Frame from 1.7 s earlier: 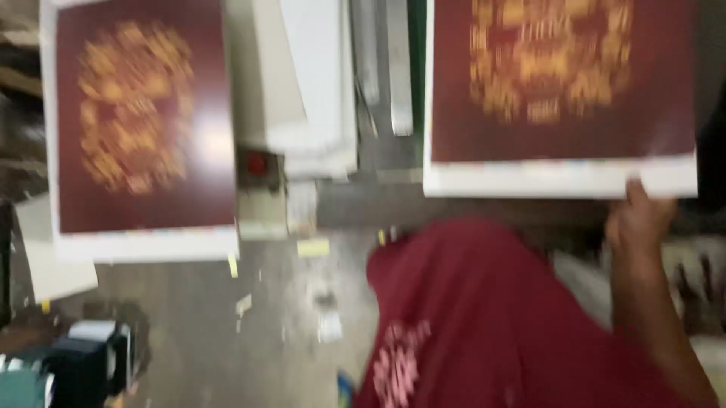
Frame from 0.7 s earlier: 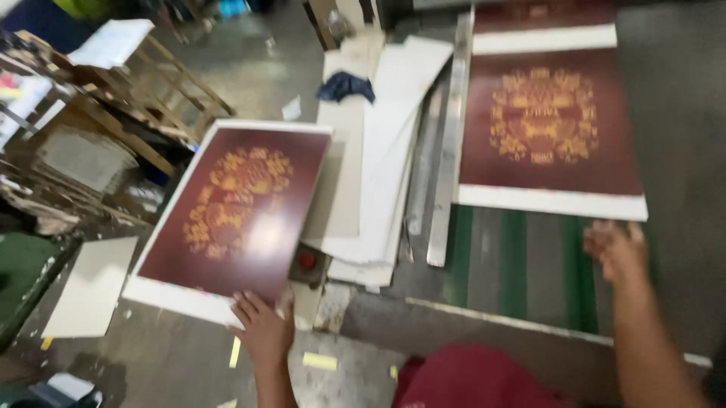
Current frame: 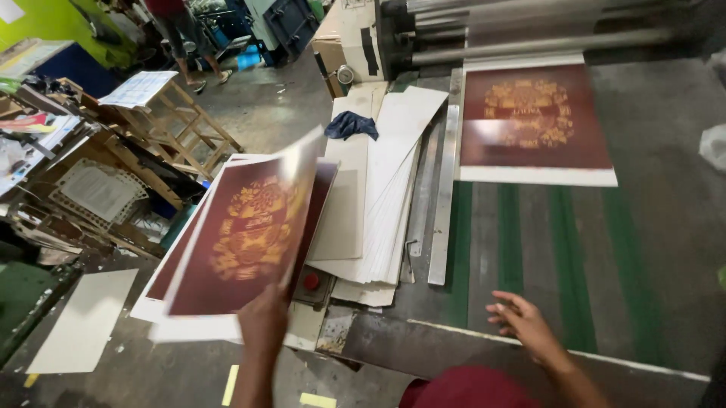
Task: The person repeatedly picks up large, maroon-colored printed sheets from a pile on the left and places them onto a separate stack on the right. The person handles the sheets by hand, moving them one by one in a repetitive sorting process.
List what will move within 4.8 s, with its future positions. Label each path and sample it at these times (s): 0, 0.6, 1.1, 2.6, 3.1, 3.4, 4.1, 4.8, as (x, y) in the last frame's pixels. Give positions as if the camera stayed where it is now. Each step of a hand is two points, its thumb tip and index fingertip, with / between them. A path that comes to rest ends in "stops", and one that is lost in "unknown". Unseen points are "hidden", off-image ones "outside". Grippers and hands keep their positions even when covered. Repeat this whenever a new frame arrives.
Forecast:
maroon printed sheet: (250, 232) (442, 216) (565, 217) (526, 97) (526, 97) (526, 97) (526, 97) hidden
maroon printed sheet: hidden (251, 235) (251, 235) (314, 217) (452, 212) (538, 202) (536, 150) (527, 108)
maroon printed sheet: hidden hidden hidden (267, 211) (267, 211) (267, 211) (284, 206) (388, 222)
left hand: (282, 293)/(281, 300) (443, 304)/(439, 286) (282, 329)/(254, 325) (375, 284)/(374, 283) (391, 293)/(390, 280) (284, 331)/(250, 326) (246, 317)/(243, 328) (482, 282)/(469, 277)
right hand: (500, 305)/(494, 295) (519, 312)/(514, 308) (627, 333)/(635, 325) (459, 292)/(452, 277) (542, 296)/(542, 284) (612, 309)/(619, 296) (575, 220)/(576, 216) (470, 308)/(463, 304)

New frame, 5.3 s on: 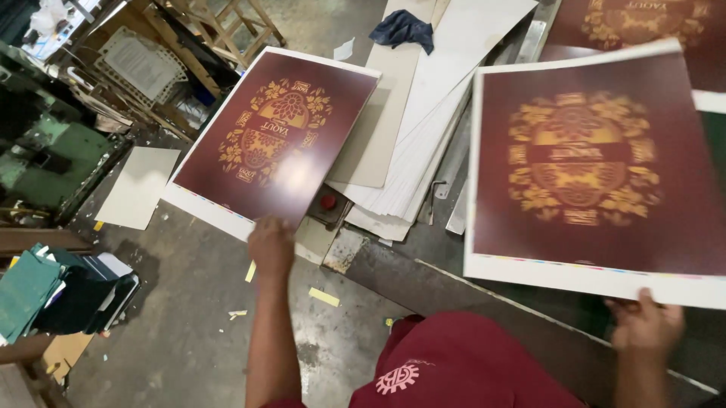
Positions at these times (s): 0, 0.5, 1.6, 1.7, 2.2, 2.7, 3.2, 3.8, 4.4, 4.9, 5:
maroon printed sheet: (584, 164) (613, 172) (631, 24) (631, 24) (631, 24) (631, 24) (631, 24) hidden hidden hidden hidden
maroon printed sheet: (272, 134) (272, 134) (379, 190) (381, 192) (503, 153) (521, 160) (519, 155) (632, 76) outside stops
maroon printed sheet: hidden hidden (262, 134) (262, 134) (262, 134) (262, 134) (262, 134) (287, 119) (315, 82) (415, 114) (437, 120)
left hand: (292, 226)/(282, 228) (286, 251)/(264, 252) (484, 232)/(472, 237) (506, 241)/(490, 243) (360, 220)/(349, 207) (303, 229)/(280, 215) (289, 227)/(274, 217) (277, 227)/(275, 232) (293, 210)/(291, 210) (487, 218)/(480, 206) (464, 224)/(456, 203)
right hand: (642, 289)/(653, 278) (654, 296)/(668, 286) (473, 277)/(468, 255) (473, 280)/(469, 268) (573, 259)/(580, 251) (609, 267)/(622, 257) (604, 265)/(610, 260) (657, 194)/(668, 190) (609, 149)/(619, 144) (481, 249)/(476, 239) (519, 241)/(514, 236)

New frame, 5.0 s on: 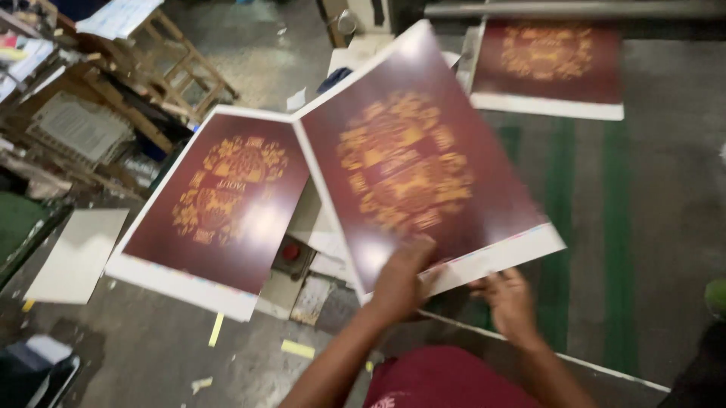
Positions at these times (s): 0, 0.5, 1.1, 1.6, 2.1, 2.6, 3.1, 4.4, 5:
maroon printed sheet: (406, 168) (583, 170) (570, 124) (578, 116) hidden hidden hidden hidden hidden
maroon printed sheet: (227, 195) (227, 195) (252, 172) (360, 188) (517, 195) (569, 187) (567, 76) stops
maroon printed sheet: hidden hidden hidden (234, 177) (234, 177) (260, 159) (263, 164) (558, 212) (537, 163)
left hand: (437, 263)/(428, 242) (273, 275)/(239, 265) (244, 266)/(240, 277) (456, 273)/(447, 270) (296, 250)/(286, 244) (240, 258)/(240, 263) (256, 258)/(252, 265) (277, 261)/(257, 250) (264, 261)/(265, 265)
right hand: (490, 273)/(485, 268) (607, 280)/(612, 271) (577, 213)/(574, 208) (445, 306)/(445, 282) (585, 311)/(587, 301) (605, 299)/(616, 291) (573, 260)/(574, 254) (621, 342)/(631, 333) (573, 279)/(577, 271)

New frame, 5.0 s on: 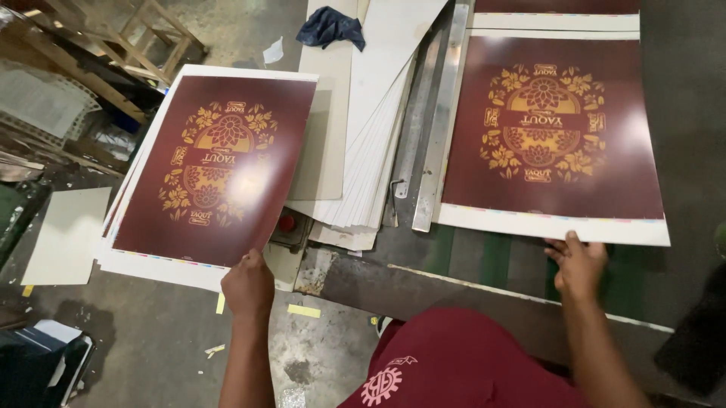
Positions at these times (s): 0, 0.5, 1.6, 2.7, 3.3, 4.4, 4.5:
maroon printed sheet: (544, 129) (590, 95) (590, 95) (590, 95) hidden hidden hidden
maroon printed sheet: (218, 168) (233, 178) (478, 175) (470, 137) (544, 76) outside outside
maroon printed sheet: hidden hidden (217, 183) (213, 173) (227, 146) (298, 162) (313, 177)
left hand: (255, 262)/(257, 266) (268, 260)/(267, 266) (382, 263)/(372, 240) (257, 262)/(257, 268) (259, 257)/(256, 270) (394, 221)/(393, 224) (420, 225)/(416, 223)
right hand: (572, 232)/(575, 224) (542, 225)/(535, 220) (535, 281)/(533, 276) (549, 224)/(548, 219) (589, 191)/(592, 183) (418, 271)/(418, 239) (413, 277)/(416, 247)

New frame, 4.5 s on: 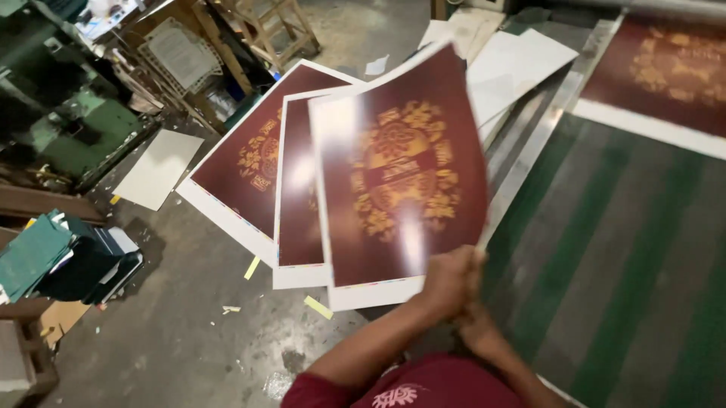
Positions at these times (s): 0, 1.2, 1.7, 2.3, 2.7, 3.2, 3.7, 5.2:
maroon printed sheet: (403, 179) (713, 174) (711, 106) (700, 125) hidden hidden hidden hidden
maroon printed sheet: (299, 187) (375, 148) (374, 151) (476, 203) (624, 253) (657, 233) (676, 140) (714, 87)
maroon printed sheet: (250, 159) (250, 159) (250, 159) (250, 159) (250, 159) (310, 135) (308, 136) (646, 209)
left hand: (480, 263)/(477, 260) (336, 232)/(336, 229) (332, 252)/(331, 241) (474, 316)/(475, 298) (337, 231)/(315, 212) (308, 221)/(298, 222) (305, 228)/(300, 228) (352, 228)/(334, 209)
right hand: (450, 313)/(464, 285) (684, 286)/(694, 277) (692, 192)/(695, 187) (507, 300)/(504, 286) (640, 384)/(654, 377) (649, 350)/(661, 341) (644, 235)/(645, 232) (651, 332)/(657, 328)

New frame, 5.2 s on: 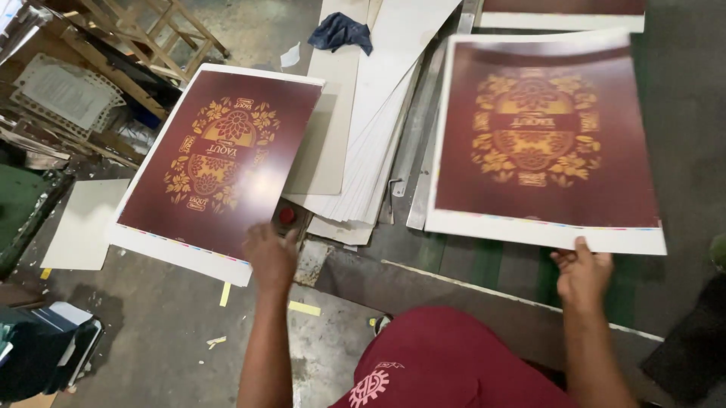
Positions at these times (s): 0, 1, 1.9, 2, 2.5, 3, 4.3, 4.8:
maroon printed sheet: (538, 134) (554, 30) outside outside hidden hidden hidden hidden
maroon printed sheet: (220, 161) (227, 142) (349, 146) (359, 149) (534, 133) (539, 103) (545, 20) (545, 20)
maroon printed sheet: hidden hidden (193, 153) (193, 153) (193, 153) (216, 135) (340, 167) (499, 130)
left hand: (296, 233)/(271, 221) (248, 251)/(247, 247) (427, 219)/(425, 212) (439, 235)/(431, 216) (269, 242)/(227, 230) (239, 253)/(236, 253) (450, 255)/(442, 241) (318, 239)/(292, 224)
right hand: (576, 235)/(580, 230) (574, 122)/(575, 117) (419, 260)/(417, 244) (437, 252)/(435, 248) (585, 241)/(591, 229) (575, 205)/(579, 199) (443, 256)/(434, 253) (550, 234)/(551, 228)

